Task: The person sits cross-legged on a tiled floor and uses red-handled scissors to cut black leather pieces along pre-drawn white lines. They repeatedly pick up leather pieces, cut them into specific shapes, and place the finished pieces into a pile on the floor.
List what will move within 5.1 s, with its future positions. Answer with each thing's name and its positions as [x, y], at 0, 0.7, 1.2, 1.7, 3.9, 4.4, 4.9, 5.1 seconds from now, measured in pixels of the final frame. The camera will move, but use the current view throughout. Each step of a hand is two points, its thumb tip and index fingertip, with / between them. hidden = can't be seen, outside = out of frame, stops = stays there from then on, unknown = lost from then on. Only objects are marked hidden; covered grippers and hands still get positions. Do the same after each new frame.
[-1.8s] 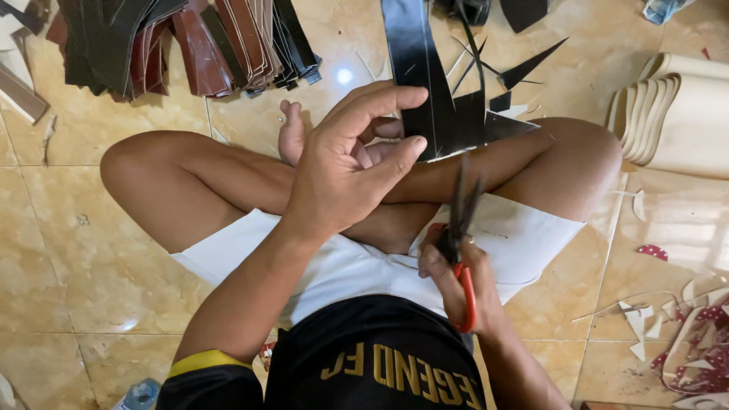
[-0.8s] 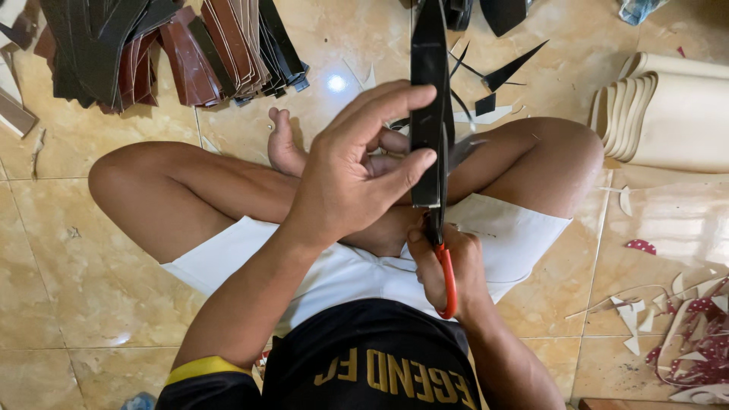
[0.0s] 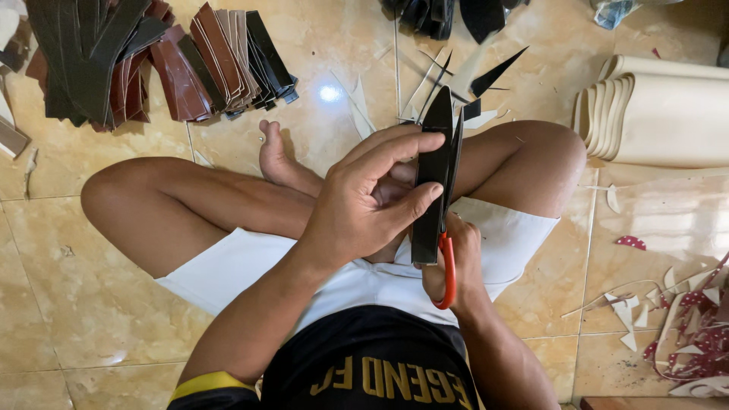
red-handled scissors: [447, 219] [456, 235] [518, 215] [515, 217] [527, 53] outside [660, 114] [615, 205]
narrow black leather strip: [432, 173] [383, 201] [125, 54] [229, 42] hidden hidden hidden hidden
left hand: [436, 188]/[438, 137] [382, 218]/[412, 190] [130, 44]/[89, 0] [226, 31]/outside unknown
right hand: [418, 232]/[423, 238] [436, 243]/[457, 252] [492, 220]/[489, 241] [494, 217]/[485, 238] [511, 57]/[531, 84] outside outside [690, 151]/[636, 167]

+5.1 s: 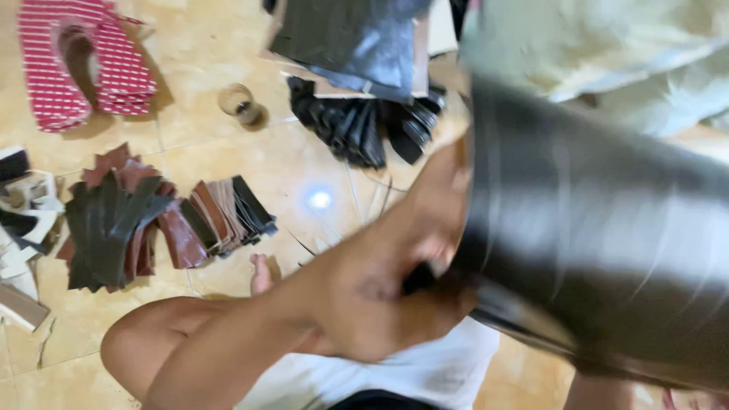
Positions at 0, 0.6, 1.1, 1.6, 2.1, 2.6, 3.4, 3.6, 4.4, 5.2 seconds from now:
red-handled scissors: [550, 284] outside outside outside outside outside outside outside outside outside
large black leather sheet with white lines: [598, 239] [513, 353] [540, 370] [532, 351] [534, 357] [553, 376] [486, 364] [485, 367] [484, 370] [484, 361]
left hand: [418, 239]/[426, 203] [472, 404]/[480, 375] [511, 407]/[517, 360] [534, 406]/[533, 393] outside outside outside/[483, 380] outside/[482, 382] outside/[481, 376] [483, 394]/[482, 358]
right hand: [591, 230]/[564, 247] outside outside outside outside outside outside outside outside outside

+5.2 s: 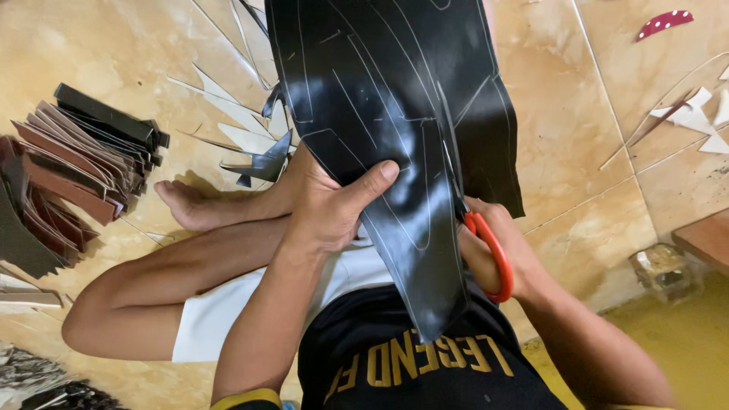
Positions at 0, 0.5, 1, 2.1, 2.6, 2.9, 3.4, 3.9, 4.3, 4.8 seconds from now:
red-handled scissors: [466, 211] [464, 208] [466, 221] [454, 218] [437, 210] [434, 202] [423, 180] [411, 180] [397, 146] [412, 121]
large black leather sheet with white lines: [382, 125] [381, 123] [381, 104] [355, 106] [335, 115] [321, 116] [325, 138] [311, 181] [306, 186] [288, 187]
left hand: [393, 169]/[381, 124] [362, 162]/[353, 113] [357, 173]/[301, 66] [337, 204]/[278, 86] [342, 192]/[293, 96] [336, 199]/[283, 104] [349, 225]/[308, 121] [308, 166]/[252, 61] [316, 171]/[248, 68] [269, 158]/[181, 43]
right hand: [454, 226]/[445, 228] [451, 224]/[449, 242] [447, 239]/[438, 222] [444, 240]/[456, 246] [432, 229]/[411, 200] [431, 222]/[426, 216] [395, 204]/[394, 166] [379, 203]/[393, 183] [352, 178]/[370, 147] [380, 147]/[375, 144]

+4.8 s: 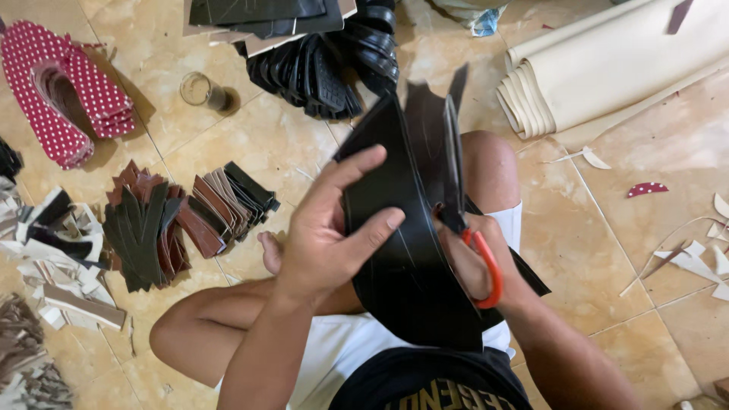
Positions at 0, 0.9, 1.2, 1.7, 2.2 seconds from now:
red-handled scissors: [461, 225] [614, 203] [639, 195] [527, 152] [441, 280]
large black leather sheet with white lines: [401, 233] [428, 220] [455, 257] [399, 211] [313, 181]
left hand: [396, 214]/[378, 148] [348, 237]/[358, 201] [264, 228]/[337, 232] [402, 267]/[412, 238] [350, 216]/[340, 180]
right hand: [437, 236]/[429, 235] [561, 223]/[569, 208] [585, 213]/[588, 204] [488, 180]/[502, 164] [415, 289]/[419, 280]

